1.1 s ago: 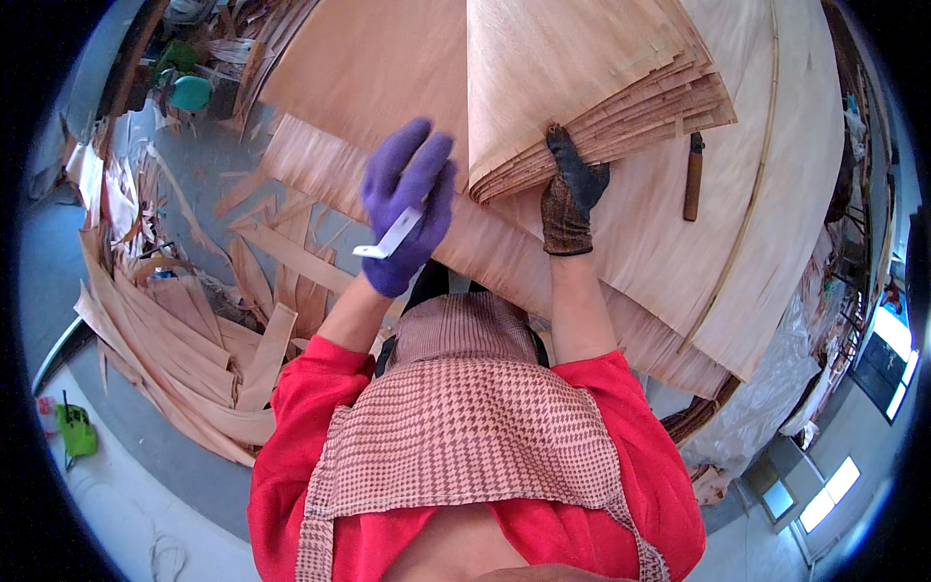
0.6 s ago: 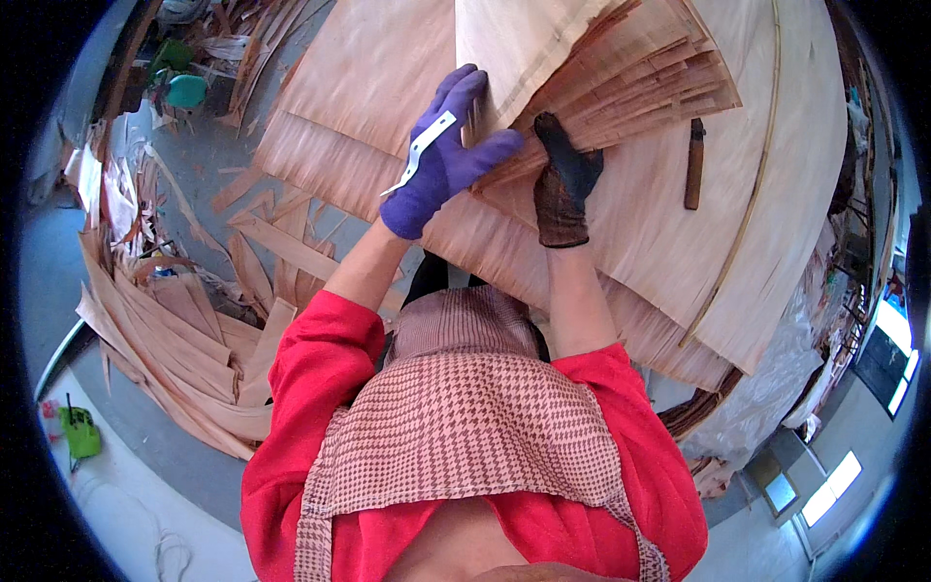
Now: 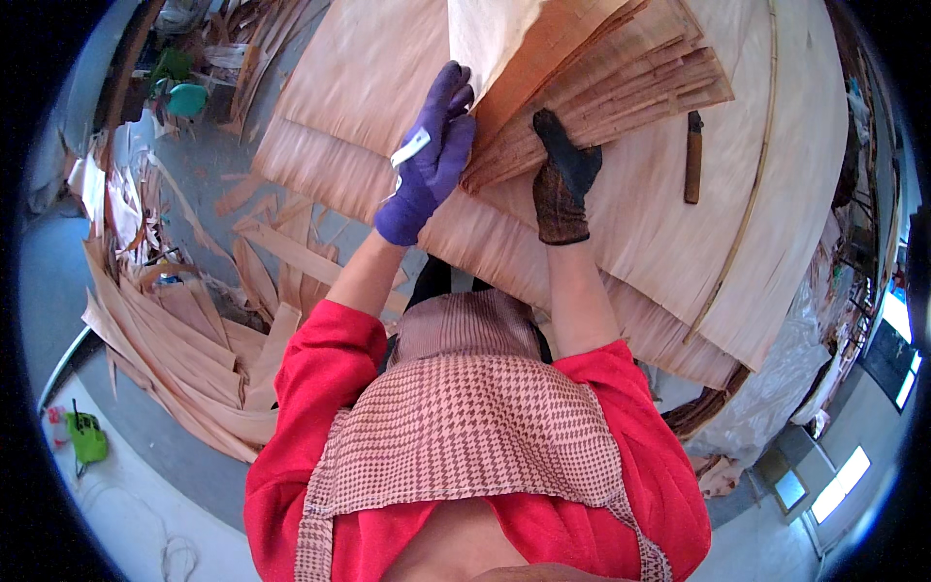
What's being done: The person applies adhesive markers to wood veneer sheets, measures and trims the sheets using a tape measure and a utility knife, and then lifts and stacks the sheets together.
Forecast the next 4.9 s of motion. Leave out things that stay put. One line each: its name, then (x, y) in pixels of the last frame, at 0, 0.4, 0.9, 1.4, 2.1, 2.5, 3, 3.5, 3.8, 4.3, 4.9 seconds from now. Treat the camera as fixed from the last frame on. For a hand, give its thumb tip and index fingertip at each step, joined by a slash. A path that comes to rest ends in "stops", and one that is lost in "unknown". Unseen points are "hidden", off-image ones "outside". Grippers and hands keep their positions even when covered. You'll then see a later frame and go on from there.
white adhesive marker strip: (404, 154) (419, 173) (413, 160) (416, 158) (415, 161) (420, 174) (416, 160) (415, 159) (419, 164) (426, 172) (418, 159)
left hand: (476, 125)/(467, 82) (467, 127)/(505, 101) (502, 132)/(464, 84) (508, 135)/(458, 83) (471, 118)/(465, 84) (469, 129)/(490, 98) (502, 128)/(466, 88) (488, 121)/(468, 90) (473, 115)/(471, 87) (486, 125)/(504, 95) (507, 128)/(472, 91)

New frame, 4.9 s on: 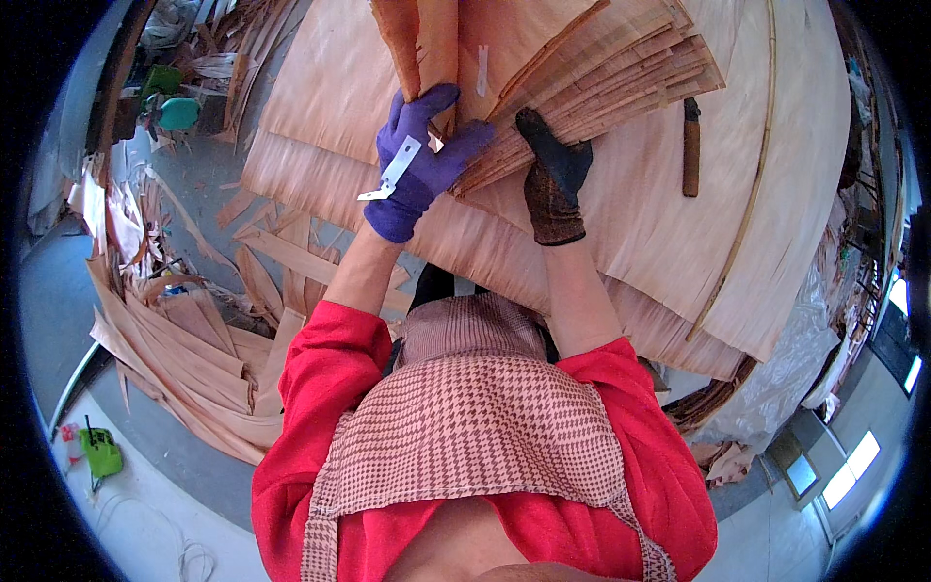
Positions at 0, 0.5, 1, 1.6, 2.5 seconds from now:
left hand: (487, 129)/(446, 93) (489, 125)/(449, 89) (457, 122)/(453, 96) (477, 121)/(452, 86) (473, 117)/(452, 87)

